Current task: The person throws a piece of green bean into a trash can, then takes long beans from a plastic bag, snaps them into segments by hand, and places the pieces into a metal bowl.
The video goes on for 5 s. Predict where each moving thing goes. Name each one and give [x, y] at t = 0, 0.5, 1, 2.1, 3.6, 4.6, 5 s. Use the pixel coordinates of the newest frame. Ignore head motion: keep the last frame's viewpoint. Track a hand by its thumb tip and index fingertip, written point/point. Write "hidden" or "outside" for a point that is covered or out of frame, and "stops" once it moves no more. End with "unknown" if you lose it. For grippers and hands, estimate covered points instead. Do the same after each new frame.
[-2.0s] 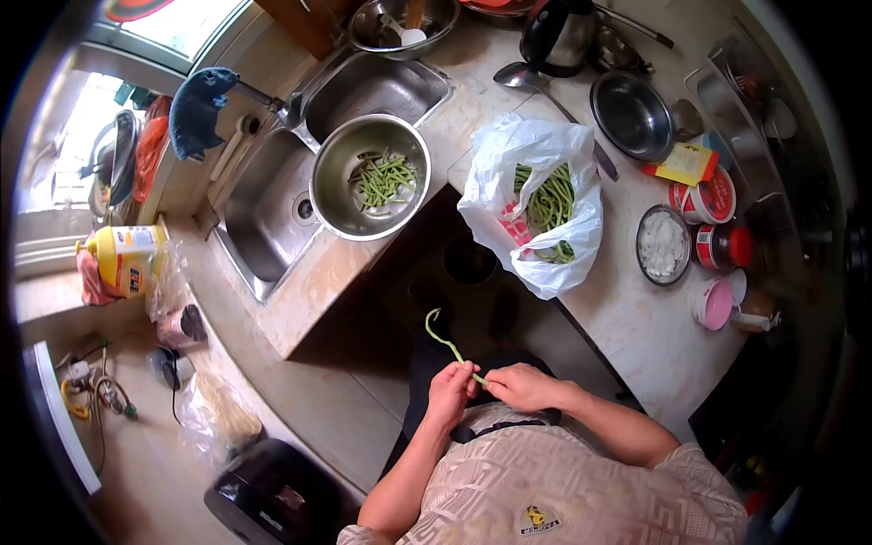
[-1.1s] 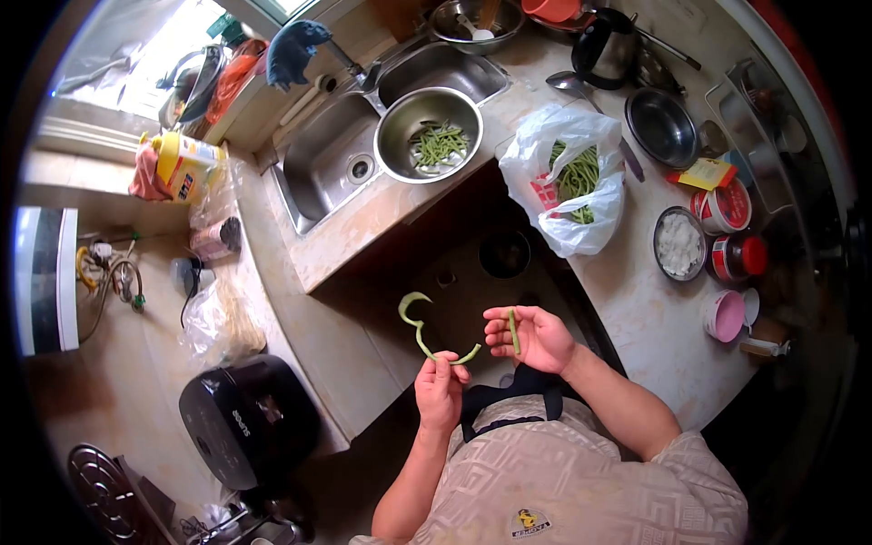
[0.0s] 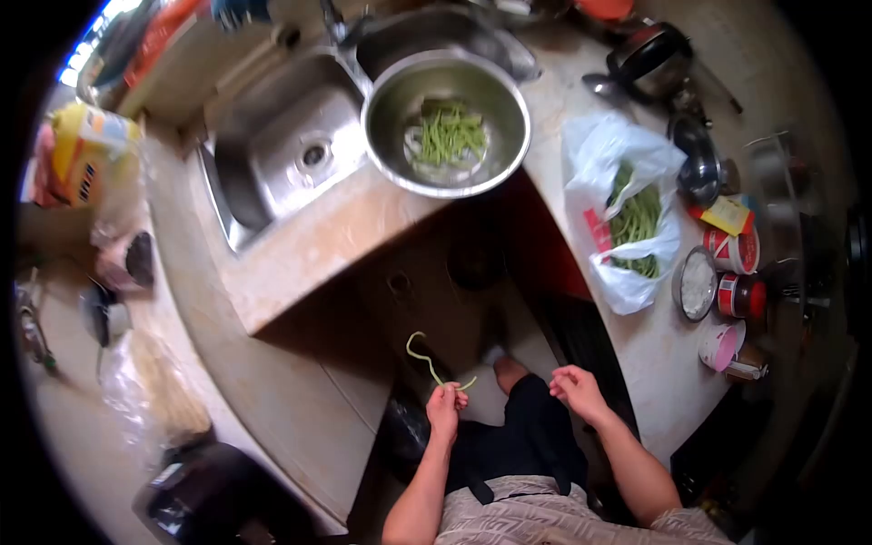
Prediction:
long green bean: [432, 371] [462, 384] [435, 278] [411, 285] [443, 277] [432, 381] [433, 414]
left hand: [448, 385]/[459, 386] [479, 393]/[485, 396] [449, 279]/[452, 278] [418, 287]/[420, 284] [451, 279]/[454, 276] [445, 403]/[451, 383] [428, 415]/[430, 404]
right hand: [558, 377]/[553, 377] [514, 289]/[516, 289] [483, 275]/[487, 267] [502, 261]/[504, 260] [503, 313]/[505, 312] [504, 433]/[494, 430] [487, 446]/[477, 457]

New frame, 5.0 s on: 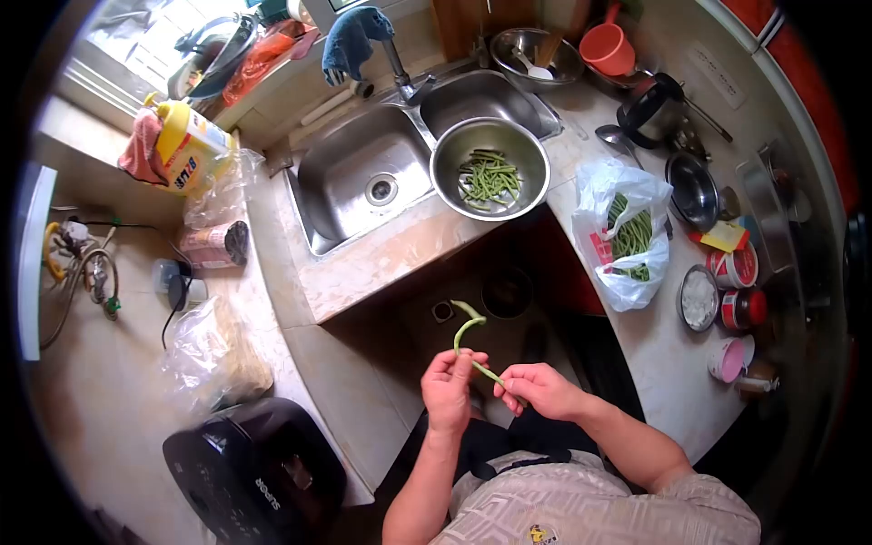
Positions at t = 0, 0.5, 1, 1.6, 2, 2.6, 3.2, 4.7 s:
long green bean: [469, 357] [552, 311] [479, 172] [448, 117] [493, 130] [442, 133] [446, 138] [493, 159]
left hand: [465, 357]/[466, 352] [512, 298]/[512, 294] [481, 170]/[473, 169] [439, 117]/[450, 117] [478, 123]/[485, 119] [429, 123]/[446, 128] [434, 137]/[450, 134] [449, 150]/[451, 148]
right hand: [506, 384]/[498, 395] [591, 319]/[582, 339] [554, 207]/[550, 212] [495, 159]/[492, 166] [528, 104]/[515, 106] [469, 146]/[470, 148] [495, 110]/[480, 122] [492, 143]/[476, 145]

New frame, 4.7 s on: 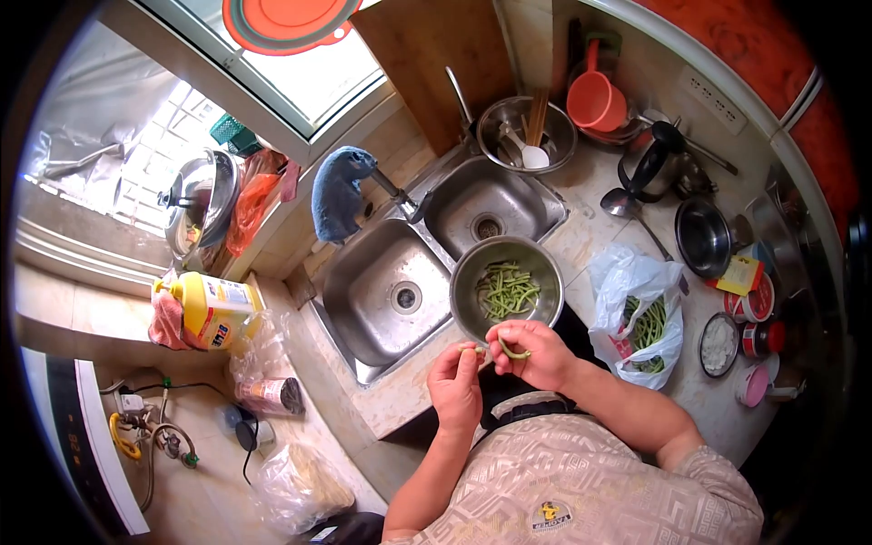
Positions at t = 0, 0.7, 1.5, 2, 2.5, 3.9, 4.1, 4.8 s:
long curly green bean: hidden hidden hidden hidden hidden [593, 352] [573, 356] [526, 374]
left hand: [466, 352]/[468, 345] [523, 377]/[521, 374] [623, 369]/[630, 362] [617, 319]/[617, 280] [629, 337]/[636, 303] [550, 316]/[568, 310] [541, 324]/[553, 316] [524, 346]/[531, 343]
right hand: [504, 332]/[490, 339] [595, 313]/[584, 311] [648, 348]/[649, 351] [647, 324]/[649, 320] [683, 330]/[682, 328] [610, 353]/[606, 344] [587, 361]/[586, 353] [563, 328]/[548, 315]

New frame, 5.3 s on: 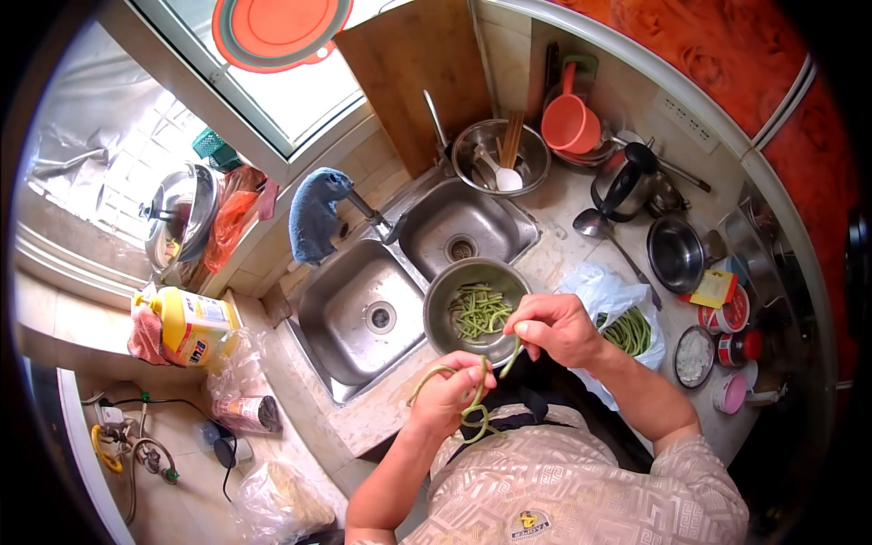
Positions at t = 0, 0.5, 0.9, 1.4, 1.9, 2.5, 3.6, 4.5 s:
long curly green bean: [480, 388] [474, 390] [454, 391] [475, 390] [477, 400] [472, 379] [475, 398] [487, 401]
left hand: [478, 369]/[483, 365] [465, 361]/[472, 346] [446, 363]/[449, 355] [467, 366]/[466, 355] [457, 374]/[453, 354] [458, 375]/[457, 372] [487, 377]/[487, 371] [497, 390]/[499, 384]
right hand: [520, 326]/[509, 332] [546, 320]/[540, 324] [538, 375]/[540, 372] [485, 396]/[489, 382] [485, 393]/[476, 399] [495, 360]/[489, 374] [501, 388]/[496, 396] [515, 386]/[506, 401]

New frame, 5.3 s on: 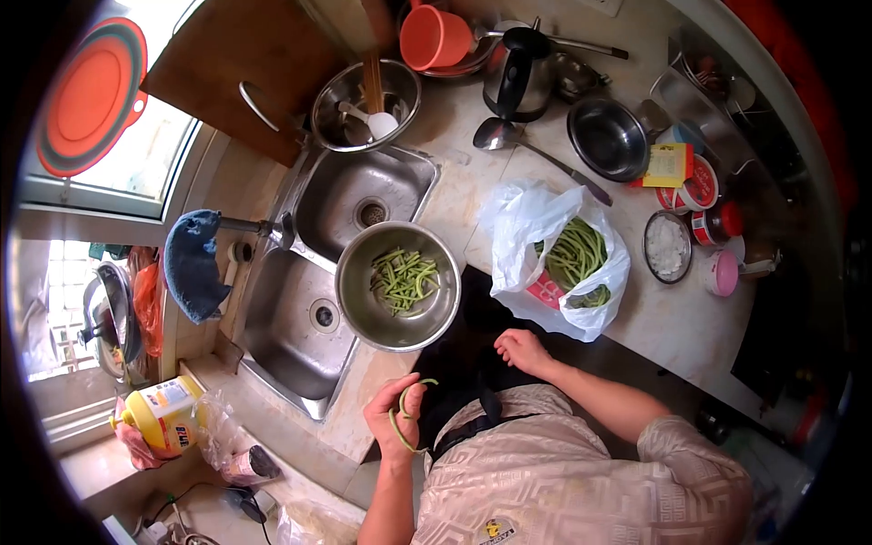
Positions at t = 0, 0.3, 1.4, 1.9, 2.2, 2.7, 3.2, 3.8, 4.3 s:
long curly green bean: [403, 407] [412, 406] hidden hidden hidden [465, 395] [442, 447] [459, 394] [398, 421]
right hand: [503, 341]/[497, 347] [475, 345]/[465, 352] unknown

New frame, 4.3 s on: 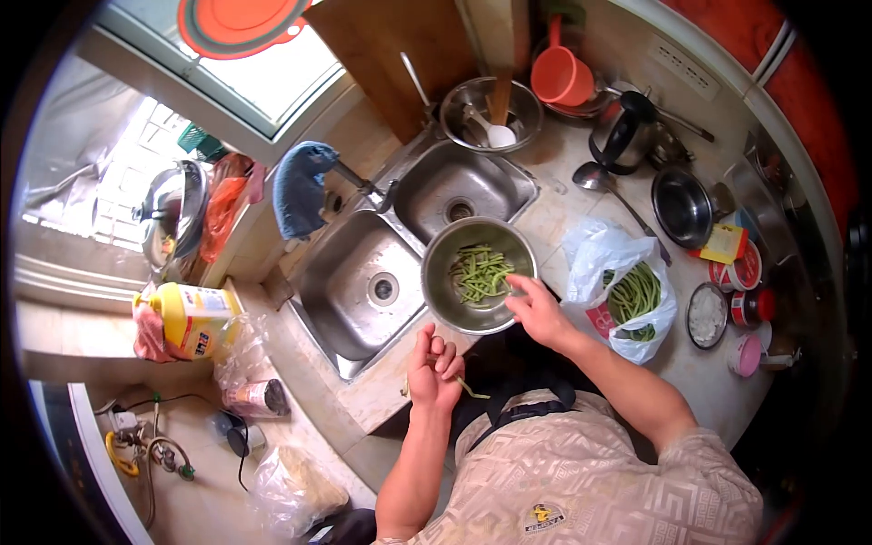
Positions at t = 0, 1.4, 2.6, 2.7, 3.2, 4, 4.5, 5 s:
long curly green bean: [456, 383] [467, 361] [467, 359] [467, 354] [462, 361] [463, 345] hidden hidden
left hand: [420, 334]/[433, 326] [457, 355]/[459, 348] [462, 364]/[468, 354] [457, 362]/[460, 351] [454, 358]/[447, 343] [451, 349]/[438, 319] [459, 353]/[449, 344] [493, 363]/[493, 354]
right hand: [509, 304]/[507, 287] [483, 345]/[478, 367] [475, 367]/[476, 385] [477, 374]/[478, 388] [477, 370]/[489, 386] [467, 348]/[468, 360] [487, 313]/[483, 316] [524, 286]/[517, 280]

